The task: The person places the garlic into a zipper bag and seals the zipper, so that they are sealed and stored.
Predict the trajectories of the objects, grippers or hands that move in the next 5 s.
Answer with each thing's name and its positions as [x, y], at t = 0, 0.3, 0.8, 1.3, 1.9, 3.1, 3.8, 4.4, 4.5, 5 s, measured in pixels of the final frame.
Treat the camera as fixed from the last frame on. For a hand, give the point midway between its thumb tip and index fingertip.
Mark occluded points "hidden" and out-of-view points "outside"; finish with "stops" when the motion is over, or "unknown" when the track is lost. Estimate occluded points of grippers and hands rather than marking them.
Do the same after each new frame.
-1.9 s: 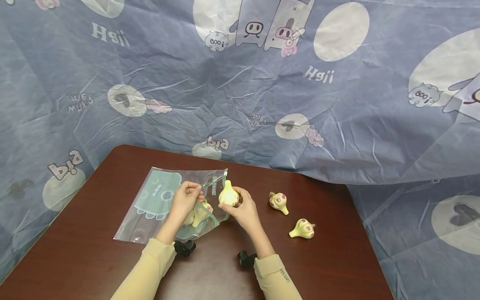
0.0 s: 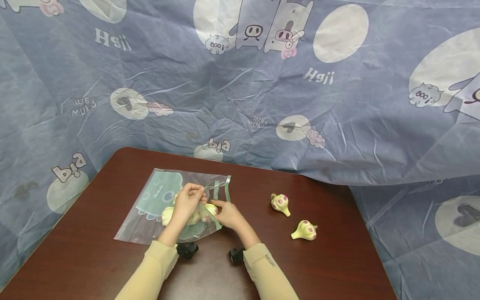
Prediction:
garlic bulb: [305, 231] [305, 231] [305, 231] [305, 231] [305, 231] [305, 230] [305, 229] [304, 219] [301, 217] [288, 200]
right hand: [213, 209] [216, 205] [227, 201] [252, 201] [294, 208] [319, 225] [312, 226] [310, 215] [308, 212] [293, 197]

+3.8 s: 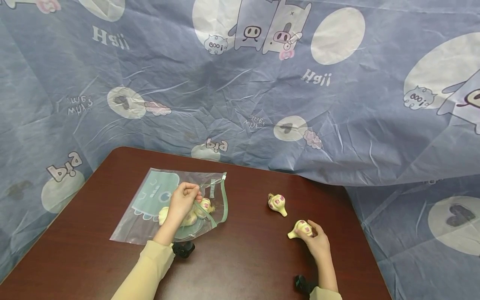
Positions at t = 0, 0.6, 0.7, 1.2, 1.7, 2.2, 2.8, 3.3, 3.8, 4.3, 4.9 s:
garlic bulb: [301, 229] [301, 219] [298, 217] [286, 200] [260, 193] [237, 195] [220, 206] [215, 207] [209, 207] [208, 209] [207, 211]
right hand: [309, 226] [307, 215] [305, 212] [290, 197] [265, 191] [241, 192] [223, 204] [218, 207] [210, 206] [212, 207] [228, 196]

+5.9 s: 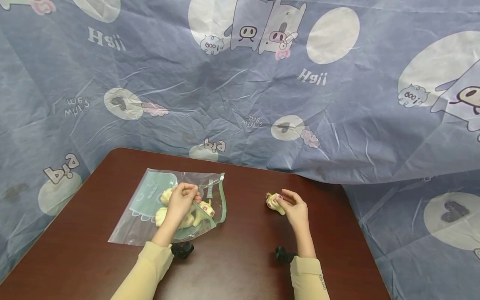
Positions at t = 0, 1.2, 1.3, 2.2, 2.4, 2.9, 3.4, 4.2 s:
garlic bulb: [275, 202] [275, 201] [275, 200] [272, 200] [267, 198] [248, 195] [227, 196] [209, 198]
right hand: [285, 195] [279, 199] [279, 199] [276, 200] [271, 197] [252, 193] [230, 194] [215, 196]

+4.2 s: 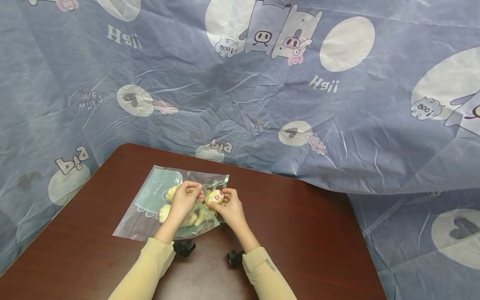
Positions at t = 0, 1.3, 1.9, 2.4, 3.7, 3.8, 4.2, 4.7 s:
clear zipper bag with green seal: [175, 205] [175, 204] [175, 204] [175, 205] [182, 206] [183, 206] [187, 207] [192, 210]
garlic bulb: [205, 212] [205, 212] [205, 212] [205, 212] [207, 221] [208, 221] [218, 222] [223, 226]
garlic bulb: [215, 198] [205, 203] [205, 203] [205, 203] [208, 203] [209, 203] hidden hidden
left hand: [207, 186] [207, 187] [207, 187] [206, 187] [211, 187] [213, 188] [222, 192] [232, 202]
right hand: [220, 197] [219, 200] [238, 200] [237, 208] [235, 202] [235, 200] [235, 198] [240, 204]

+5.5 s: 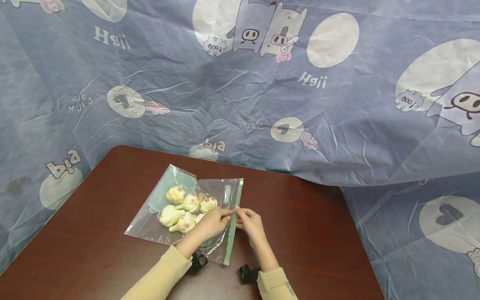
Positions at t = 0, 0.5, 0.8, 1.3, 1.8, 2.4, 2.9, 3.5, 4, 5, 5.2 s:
clear zipper bag with green seal: [191, 214] [190, 215] [189, 216] [188, 222] [188, 223] [187, 223] [186, 222] [185, 219] [185, 218] [189, 219] [189, 220]
garlic bulb: [206, 223] [207, 226] [205, 228] [205, 236] [206, 236] [206, 236] [206, 233] [204, 231] [204, 229] [207, 233] [207, 233]
left hand: [237, 215] [234, 199] [237, 184] [246, 183] [244, 188] [242, 188] [241, 186] [238, 181] [236, 179] [241, 182] [242, 183]
right hand: [241, 210] [238, 212] [235, 217] [237, 223] [241, 224] [248, 196] [244, 189] [240, 197] [238, 226] [242, 269] [240, 252]

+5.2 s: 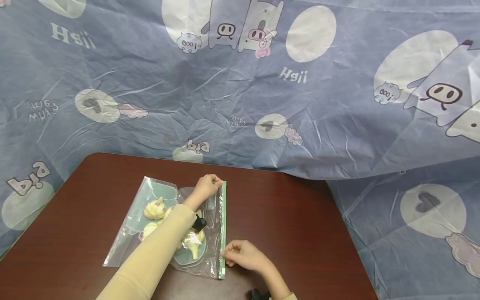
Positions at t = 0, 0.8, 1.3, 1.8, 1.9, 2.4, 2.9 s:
clear zipper bag with green seal: [173, 227] [176, 224] [189, 219] [199, 214] [201, 214] [203, 215] [205, 216]
garlic bulb: hidden hidden [185, 211] [195, 206] [196, 206] [199, 207] [200, 208]
garlic bulb: [193, 240] [197, 236] [207, 229] [218, 225] [219, 225] [222, 225] [224, 227]
garlic bulb: hidden [196, 213] [204, 209] [214, 206] [215, 206] stops
left hand: [227, 184] [221, 178] [192, 183] [167, 196] [163, 198] [159, 215] [160, 217]
right hand: [228, 256] [229, 228] [239, 221] [248, 218] [250, 218] [254, 218] [256, 219]

